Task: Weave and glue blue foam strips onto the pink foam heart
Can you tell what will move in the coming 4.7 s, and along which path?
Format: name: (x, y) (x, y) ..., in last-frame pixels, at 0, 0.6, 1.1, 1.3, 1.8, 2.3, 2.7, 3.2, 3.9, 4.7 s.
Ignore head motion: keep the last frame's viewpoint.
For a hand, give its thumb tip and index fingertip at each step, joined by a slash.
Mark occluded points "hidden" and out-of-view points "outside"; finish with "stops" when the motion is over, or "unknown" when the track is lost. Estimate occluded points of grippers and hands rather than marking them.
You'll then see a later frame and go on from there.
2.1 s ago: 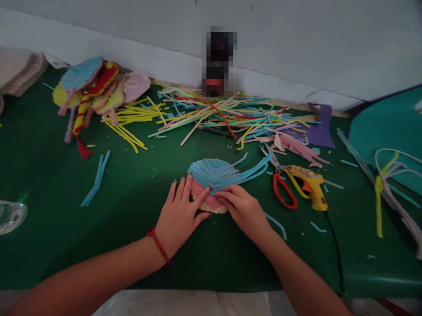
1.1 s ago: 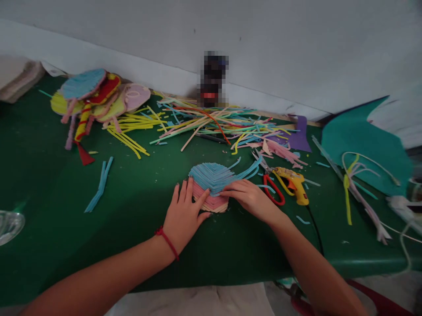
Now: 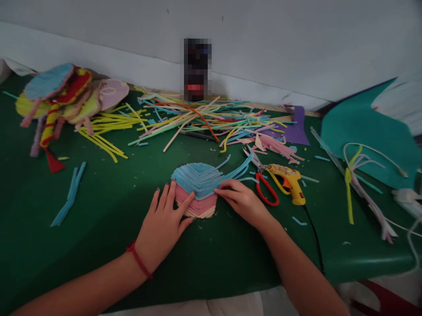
yellow hot glue gun: (289, 178) (289, 178) (289, 178) (289, 178) (289, 178) (291, 168) (291, 160) (227, 175) (244, 166) (253, 165)
long light blue fuzzy strip: (218, 190) (219, 189) (221, 189) (221, 189) (221, 189) (221, 189) (221, 189) (219, 192) (220, 189) (199, 168)
left hand: (192, 216)/(194, 192) (193, 213)/(185, 185) (183, 198)/(177, 174) (184, 198)/(179, 175) (184, 198)/(179, 175) (186, 201)/(185, 180) (190, 203)/(193, 186) (194, 229)/(210, 212) (199, 217)/(206, 207) (184, 194)/(188, 177)
right hand: (222, 195)/(212, 192) (243, 180)/(236, 179) (318, 162)/(314, 174) (302, 163)/(306, 167) (299, 163)/(304, 170) unknown

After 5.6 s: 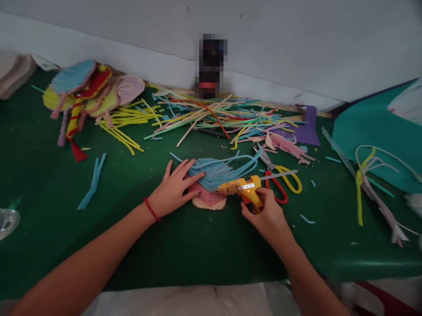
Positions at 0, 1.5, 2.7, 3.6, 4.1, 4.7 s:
yellow hot glue gun: (245, 188) (251, 189) (260, 188) (267, 182) (217, 172) (216, 174)
right hand: (241, 204)/(252, 192) (247, 205)/(258, 195) (255, 202)/(268, 195) (256, 198)/(272, 191) (215, 189)/(222, 179) (213, 190)/(221, 179)

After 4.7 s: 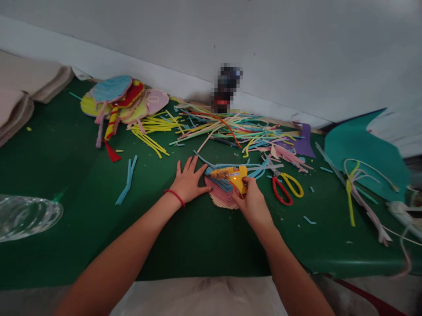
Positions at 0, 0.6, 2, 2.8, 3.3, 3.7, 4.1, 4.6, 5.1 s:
yellow hot glue gun: (234, 176) (238, 177) (247, 188) (253, 193) (258, 196) (260, 197) (304, 185) (293, 171) (300, 178)
right hand: (234, 190)/(239, 182) (237, 193)/(241, 184) (248, 203)/(252, 197) (257, 210)/(258, 203) (260, 213)/(261, 208) (263, 215)/(264, 208) (293, 198)/(307, 191) (287, 174)/(299, 166) (223, 166)/(218, 164)

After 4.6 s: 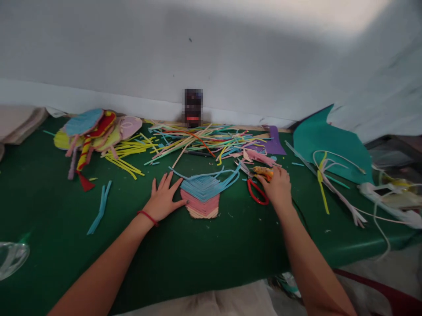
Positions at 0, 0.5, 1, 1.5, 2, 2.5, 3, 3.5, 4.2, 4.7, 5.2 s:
yellow hot glue gun: (264, 172) (271, 178) stops
long light blue fuzzy strip: (204, 175) (202, 178) (205, 176) (228, 188) (217, 195) (219, 193) (220, 194) (221, 192) (221, 192) (222, 192) (218, 196)
left hand: (187, 200)/(182, 179) (188, 201)/(183, 180) (187, 201)/(183, 180) (187, 195)/(189, 184) (210, 223)/(216, 213) (203, 215)/(206, 200) (202, 218)/(195, 198) (200, 217)/(191, 197) (200, 213)/(187, 193) (199, 218)/(195, 194) (196, 216)/(193, 193)
right hand: (258, 176)/(268, 167) (196, 179)/(192, 177) (200, 176)/(196, 178) (233, 186)/(228, 185) (222, 196)/(213, 195) (211, 199)/(205, 200) (210, 200)/(204, 201) (210, 200)/(205, 201) (210, 200)/(205, 201) (211, 200)/(205, 202) (213, 197)/(207, 195)

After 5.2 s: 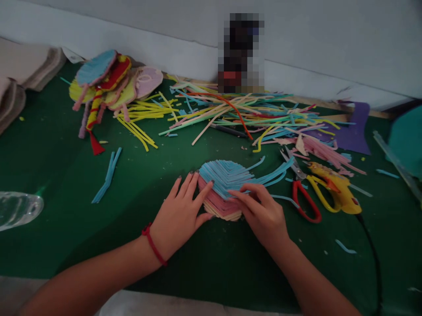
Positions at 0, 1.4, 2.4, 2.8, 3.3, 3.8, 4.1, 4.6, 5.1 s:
left hand: (210, 213)/(211, 182) (211, 210)/(204, 182) (216, 218)/(211, 186) (218, 222)/(213, 191) (219, 228)/(219, 195) (221, 228)/(219, 198) (223, 229)/(220, 196) (223, 233)/(222, 200) (222, 229)/(222, 199)
right hand: (239, 197)/(231, 192) (236, 200)/(227, 199) (245, 196)/(238, 195) (248, 195)/(241, 195) (254, 196)/(249, 194) (261, 196)/(256, 196) (263, 198)/(257, 198) (262, 197)/(255, 196) (261, 196)/(254, 195)

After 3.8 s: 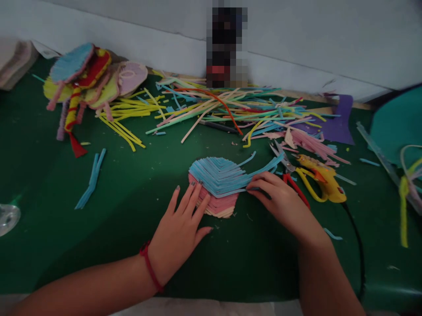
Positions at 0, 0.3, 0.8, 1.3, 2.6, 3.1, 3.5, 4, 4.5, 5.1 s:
left hand: (214, 226)/(211, 196) (215, 227)/(211, 194) (215, 230)/(214, 197) (214, 226)/(214, 197) (220, 227)/(221, 197) stops
right hand: (252, 191)/(247, 191) (254, 193)/(248, 193) (252, 192)/(246, 191) (251, 191)/(245, 190) (254, 190)/(242, 192) (257, 189)/(241, 187) (255, 191)/(237, 192) (256, 190)/(238, 193) (241, 190)/(240, 187) (237, 189)/(239, 192)

